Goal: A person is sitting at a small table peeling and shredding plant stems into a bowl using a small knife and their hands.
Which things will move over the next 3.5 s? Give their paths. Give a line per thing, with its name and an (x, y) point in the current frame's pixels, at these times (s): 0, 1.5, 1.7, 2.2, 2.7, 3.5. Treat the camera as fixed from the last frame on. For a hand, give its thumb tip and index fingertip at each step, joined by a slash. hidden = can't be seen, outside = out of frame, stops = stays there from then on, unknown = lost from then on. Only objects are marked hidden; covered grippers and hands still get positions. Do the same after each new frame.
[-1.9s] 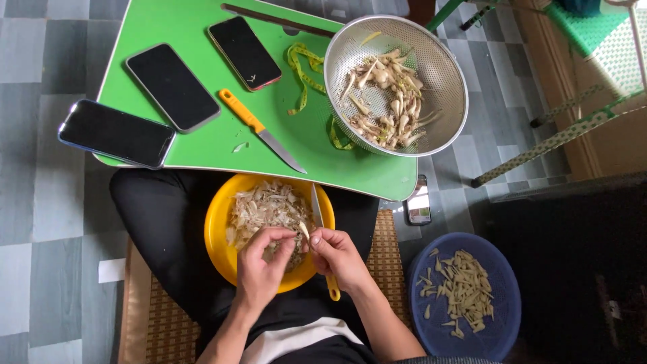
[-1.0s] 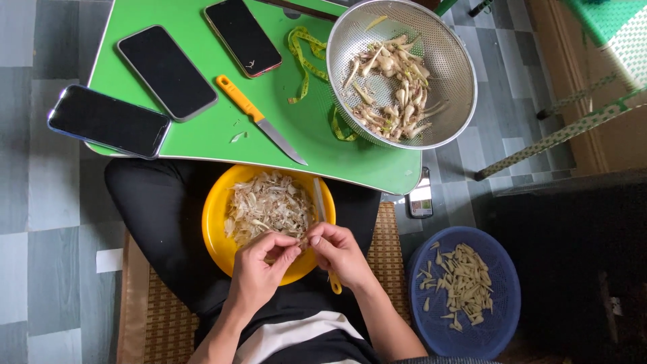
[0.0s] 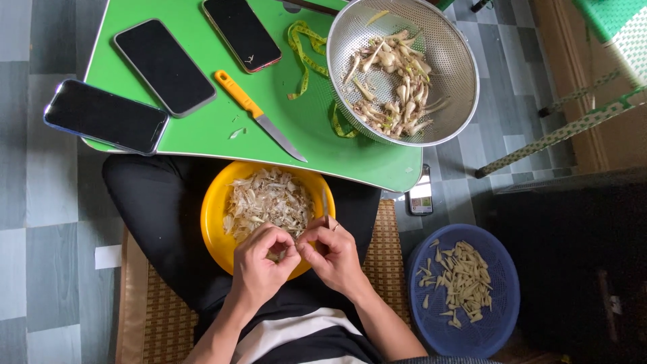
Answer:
pale plant stem with small bulb: (295, 246) (303, 246) (304, 247) (299, 251) (289, 238) (260, 226)
left hand: (292, 245)/(288, 251) (305, 251)/(300, 254) (304, 253)/(303, 253) (297, 237)/(297, 243) (274, 231)/(276, 239) (247, 220)/(250, 226)

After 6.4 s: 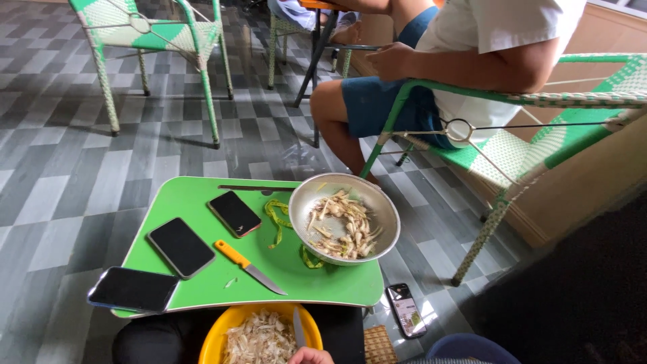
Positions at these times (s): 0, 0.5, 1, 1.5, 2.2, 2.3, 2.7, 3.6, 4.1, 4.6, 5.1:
small knife with yellow handle: hidden hidden (309, 341) (304, 339) (309, 336) (311, 336) (307, 332) (314, 341) (307, 344) (321, 354) (319, 363)
pale plant stem with small bulb: hidden hidden outside (279, 363) (281, 359) (282, 358) (286, 362) outside outside (299, 360) (301, 355)

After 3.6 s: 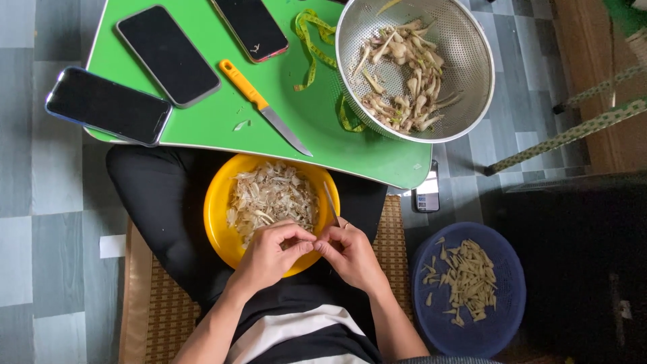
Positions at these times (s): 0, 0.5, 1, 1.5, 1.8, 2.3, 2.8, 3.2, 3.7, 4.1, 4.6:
small knife with yellow handle: (336, 219) (327, 222) (340, 232) (334, 237) (335, 236) (322, 216) (321, 282) (303, 250) stops
pale plant stem with small bulb: (312, 242) (306, 246) (314, 231) (316, 224) (317, 223) (286, 223) (290, 226) (292, 233) (293, 232) (294, 233) (288, 237)
left hand: (316, 245)/(316, 243) (307, 234)/(305, 241) (293, 229)/(292, 225) (298, 232)/(303, 233) (297, 228)/(292, 216) (289, 229)/(290, 224) (290, 233)/(288, 225) (288, 237)/(290, 240) (291, 239)/(291, 241) (295, 242)/(292, 242) (297, 248)/(293, 249)
right hand: (313, 240)/(319, 250) (307, 243)/(313, 257) (319, 228)/(314, 237) (321, 227)/(316, 236) (322, 228)/(318, 235) (317, 241)/(308, 216) (335, 286)/(303, 272) (309, 258)/(301, 225) (311, 258)/(302, 231) (311, 256)/(304, 238) (309, 257)/(308, 248)

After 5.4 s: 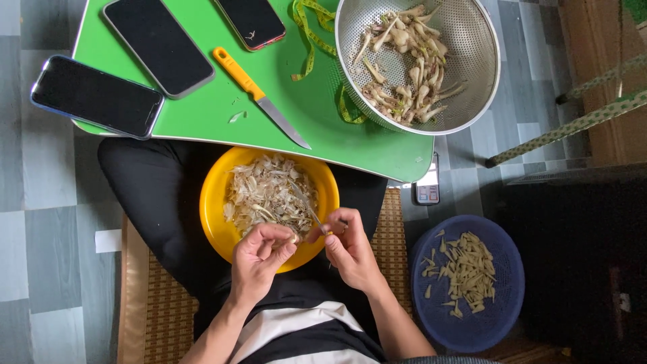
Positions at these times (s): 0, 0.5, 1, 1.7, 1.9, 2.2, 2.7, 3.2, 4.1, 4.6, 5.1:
small knife with yellow handle: (321, 226) (303, 254) (306, 252) (304, 250) (305, 250) (307, 252) (301, 242) (327, 213) (304, 244) (307, 244) (299, 244)
left hand: (294, 247)/(290, 241) (289, 248)/(279, 238) (290, 247)/(283, 231) (289, 245)/(288, 231) (291, 248)/(291, 233) (293, 248)/(291, 240) (297, 248)/(296, 241) (287, 236)/(295, 227) (290, 236)/(294, 230) (292, 238)/(292, 231) (298, 243)/(298, 241)
right hand: (329, 237)/(325, 223) (303, 264)/(296, 235) (305, 263)/(296, 238) (305, 261)/(297, 238) (307, 260)/(299, 241) (313, 261)/(299, 241) (312, 252)/(304, 237) (314, 230)/(317, 230) (307, 253)/(295, 223) (307, 252)/(297, 233) (301, 249)/(304, 246)

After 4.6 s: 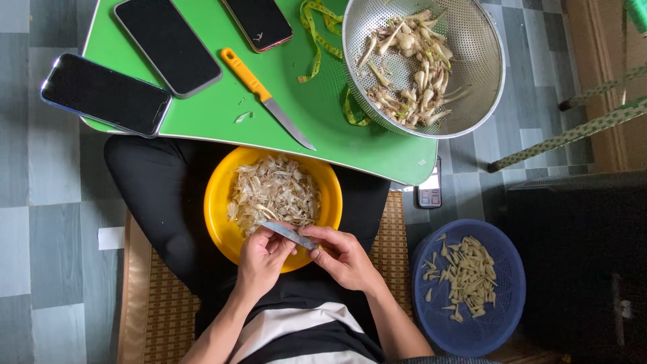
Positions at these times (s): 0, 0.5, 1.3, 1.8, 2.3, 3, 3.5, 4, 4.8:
small knife with yellow handle: (310, 245) (303, 245) (314, 230) (314, 237) (334, 230) (343, 230) (414, 218) (416, 202) (376, 214)
pale plant stem with small bulb: (293, 232) (293, 234) (288, 234) (295, 252) (309, 241) (281, 224) (262, 212) (272, 216) (262, 219)
left hand: (296, 239)/(295, 232) (301, 244)/(301, 242) (281, 236)/(280, 236) (287, 252)/(283, 250) (299, 251)/(297, 247) (266, 220)/(269, 213) (264, 213)/(260, 210) (268, 219)/(275, 208) (271, 225)/(272, 223)
right hand: (311, 252)/(301, 234) (304, 249)/(308, 247) (305, 236)/(315, 203) (304, 250)/(301, 232) (312, 238)/(310, 238) (323, 240)/(314, 236) (409, 223)/(409, 210) (407, 211)/(410, 210) (443, 238)/(448, 230)

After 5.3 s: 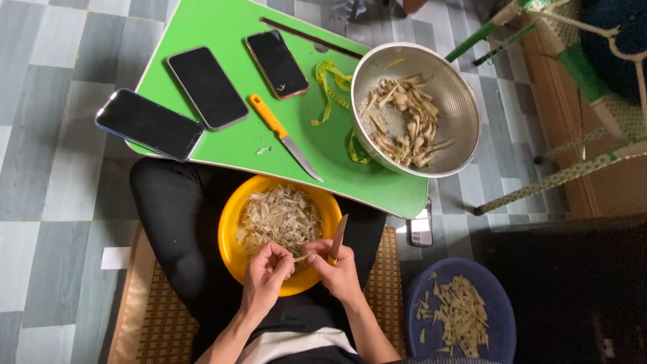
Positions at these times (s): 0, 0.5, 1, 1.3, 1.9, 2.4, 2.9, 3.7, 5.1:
small knife with yellow handle: (335, 253) (334, 252) (343, 249) (353, 248) (340, 259) (325, 269) (314, 270) (330, 265) (337, 259)
pale plant stem with small bulb: (299, 259) (304, 259) (305, 257) (315, 248) (303, 257) (301, 262) (298, 265) (298, 264) (305, 266)
left hand: (291, 259)/(290, 264) (303, 263)/(300, 264) (287, 258)/(287, 261) (280, 255)/(281, 244) (300, 261)/(298, 257) (295, 262)/(296, 261) (289, 263)/(290, 265) (289, 267)/(287, 267) (300, 273)/(297, 273)
right hand: (309, 254)/(305, 253) (309, 255)/(304, 257) (324, 246)/(319, 251) (333, 245)/(328, 249) (318, 256)/(314, 251) (309, 262)/(305, 261) (306, 264)/(302, 260) (307, 260)/(303, 260) (311, 258)/(307, 257)

